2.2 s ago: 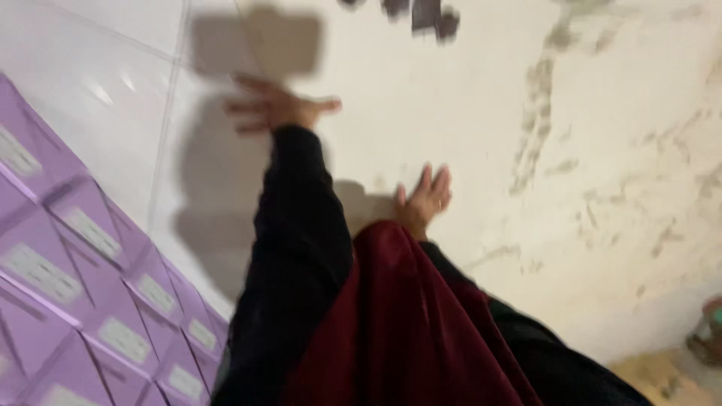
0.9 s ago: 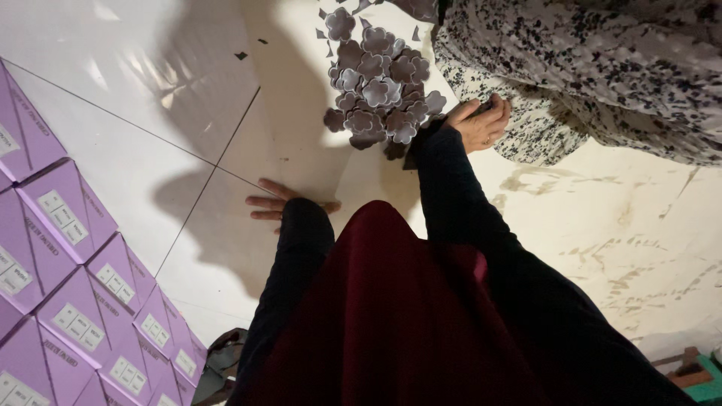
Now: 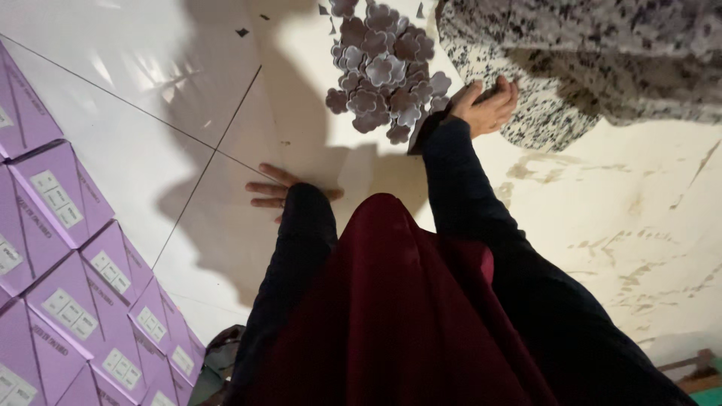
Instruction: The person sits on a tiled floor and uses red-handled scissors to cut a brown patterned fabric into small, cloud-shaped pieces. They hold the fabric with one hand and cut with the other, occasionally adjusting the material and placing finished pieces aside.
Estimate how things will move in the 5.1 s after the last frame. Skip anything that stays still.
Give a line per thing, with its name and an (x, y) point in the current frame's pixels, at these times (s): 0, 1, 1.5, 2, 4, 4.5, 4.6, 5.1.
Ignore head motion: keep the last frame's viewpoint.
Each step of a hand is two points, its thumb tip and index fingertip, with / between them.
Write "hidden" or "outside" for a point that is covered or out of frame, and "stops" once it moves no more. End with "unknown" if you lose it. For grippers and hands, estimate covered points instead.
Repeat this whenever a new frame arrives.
left hand: (340, 189)/(264, 170) (331, 221)/(265, 205) (298, 342)/(263, 330) (289, 348)/(265, 341) outside unknown
right hand: (487, 71)/(513, 65) (439, 266)/(465, 267) (426, 283)/(452, 284) (386, 339)/(410, 338) unknown

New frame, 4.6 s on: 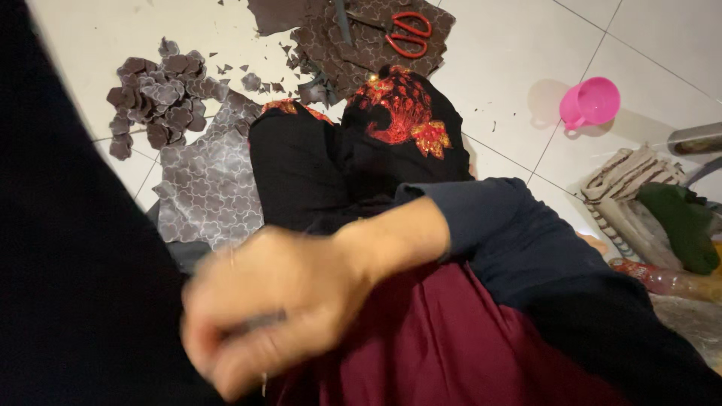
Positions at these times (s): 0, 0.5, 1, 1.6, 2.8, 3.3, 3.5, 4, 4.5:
red-handled scissors: (375, 25) (375, 25) outside outside (398, 4) (410, 28) (432, 53) (353, 159) (377, 179)
brown flower-patterned fabric piece: hidden hidden outside outside (400, 6) (377, 43) (368, 48) (305, 134) (263, 148)
right hand: (231, 393)/(229, 359) (352, 26)/outside (383, 26)/outside (402, 12)/(425, 1) (389, 19)/outside (408, 29)/(412, 10) (428, 74)/(418, 51) (367, 185)/(363, 134) (393, 212)/(369, 189)

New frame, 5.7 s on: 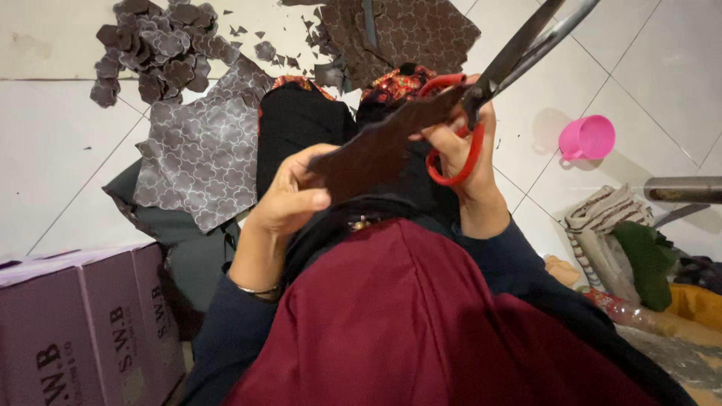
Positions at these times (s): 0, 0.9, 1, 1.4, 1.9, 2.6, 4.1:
red-handled scissors: (481, 91) (497, 99) (498, 100) (486, 107) (407, 155) (389, 158) (405, 169)
brown flower-patterned fabric piece: (378, 147) (396, 121) (396, 119) (382, 115) (262, 103) (290, 111) (294, 101)
left hand: (330, 199)/(351, 153) (374, 190)/(383, 165) (386, 180)/(388, 174) (381, 173)/(386, 156) (323, 130)/(327, 118) (350, 144)/(357, 140) (342, 148)/(347, 142)
right hand: (427, 124)/(446, 85) (435, 112)/(468, 88) (438, 113)/(479, 86) (433, 120)/(457, 102) (400, 182)/(393, 166) (385, 189)/(377, 177) (411, 201)/(404, 193)

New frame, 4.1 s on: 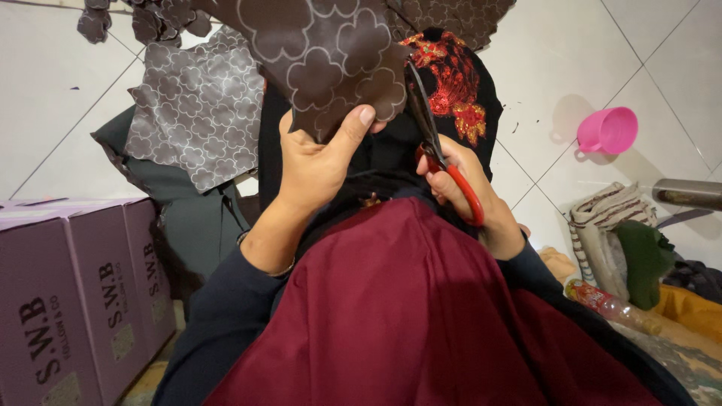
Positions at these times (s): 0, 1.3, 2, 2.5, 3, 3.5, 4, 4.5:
red-handled scissors: (430, 141) (430, 147) (437, 136) (513, 96) (530, 117) (499, 139) (443, 141) (447, 173)
brown flower-patterned fabric piece: (322, 51) (337, 59) (326, 47) (400, 64) (443, 55) (441, 57) (403, 53) (415, 68)
left hand: (369, 111)/(375, 105) (371, 115)/(374, 100) (339, 92)/(314, 47) (391, 111)/(392, 81) (407, 141)/(373, 128) (418, 125)/(399, 62) (387, 112)/(352, 30) (395, 130)/(375, 34)
right hand: (435, 177)/(424, 168) (435, 184)/(436, 185) (436, 182)/(422, 167) (445, 124)/(454, 114) (451, 108)/(473, 103) (430, 120)/(466, 124) (441, 193)/(435, 158) (444, 217)/(448, 194)

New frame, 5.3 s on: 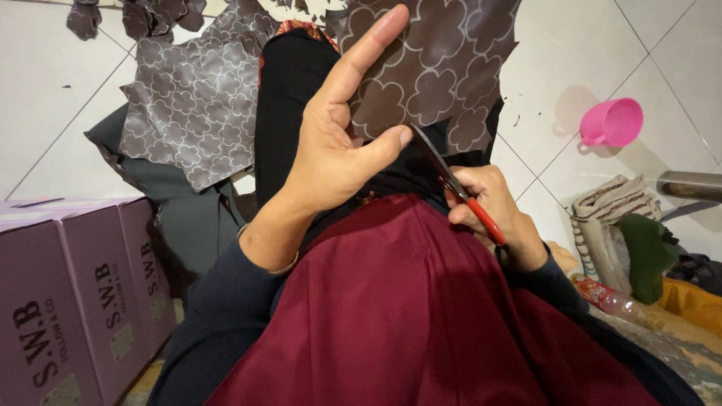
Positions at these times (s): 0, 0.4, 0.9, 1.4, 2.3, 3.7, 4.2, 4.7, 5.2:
red-handled scissors: (449, 177) (448, 175) (443, 173) (441, 175) (448, 181) (460, 162) (434, 154) (428, 146) (438, 135)
brown flower-patterned fabric piece: (429, 68) (432, 65) (429, 62) (424, 65) (448, 75) (432, 41) (412, 40) (405, 35) (419, 35)
left hand: (403, 136)/(389, 34) (406, 133)/(389, 31) (404, 133)/(391, 28) (407, 133)/(396, 29) (418, 142)/(414, 27) (413, 99)/outside (411, 94)/(371, 7) (403, 94)/(344, 9) (399, 94)/(385, 44)
right hand: (455, 221)/(458, 205) (453, 218)/(457, 205) (459, 222)/(447, 207) (456, 222)/(454, 210) (479, 230)/(467, 219) (478, 216)/(428, 187) (452, 206)/(400, 161) (464, 192)/(399, 173) (470, 188)/(411, 155)

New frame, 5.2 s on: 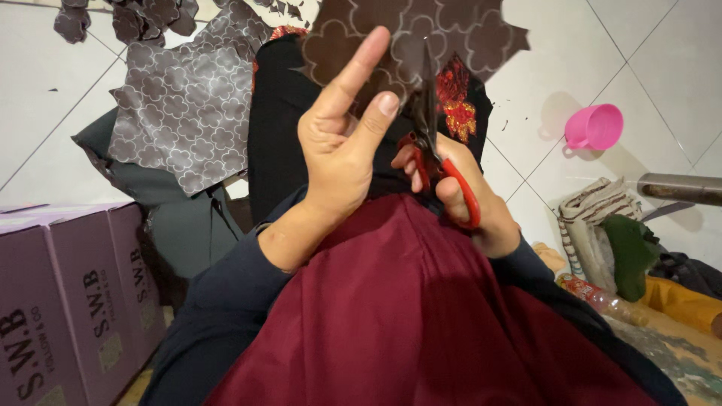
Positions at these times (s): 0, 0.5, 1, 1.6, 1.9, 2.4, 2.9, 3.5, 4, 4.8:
red-handled scissors: (428, 141) (437, 162) (423, 156) (429, 142) (436, 143) (441, 139) (445, 139) (448, 136) (445, 137) (435, 122)
brown flower-patterned fabric piece: (408, 47) (313, 36) (356, 33) (398, 40) (411, 37) (421, 36) (416, 35) (415, 34) (412, 32) (408, 16)
left hand: (390, 103)/(375, 56) (340, 74)/(311, 28) (365, 89)/(342, 39) (395, 103)/(368, 22) (406, 102)/(376, 15) (411, 105)/(374, 19) (414, 101)/(379, 10) (410, 104)/(385, 12) (407, 100)/(384, 16) (400, 88)/outside
right hand: (459, 192)/(402, 160) (485, 201)/(426, 198) (462, 202)/(415, 187) (468, 196)/(415, 171) (482, 195)/(422, 171) (488, 189)/(424, 170) (488, 181)/(421, 144) (501, 183)/(453, 173) (497, 186)/(448, 176) (483, 168)/(427, 167)

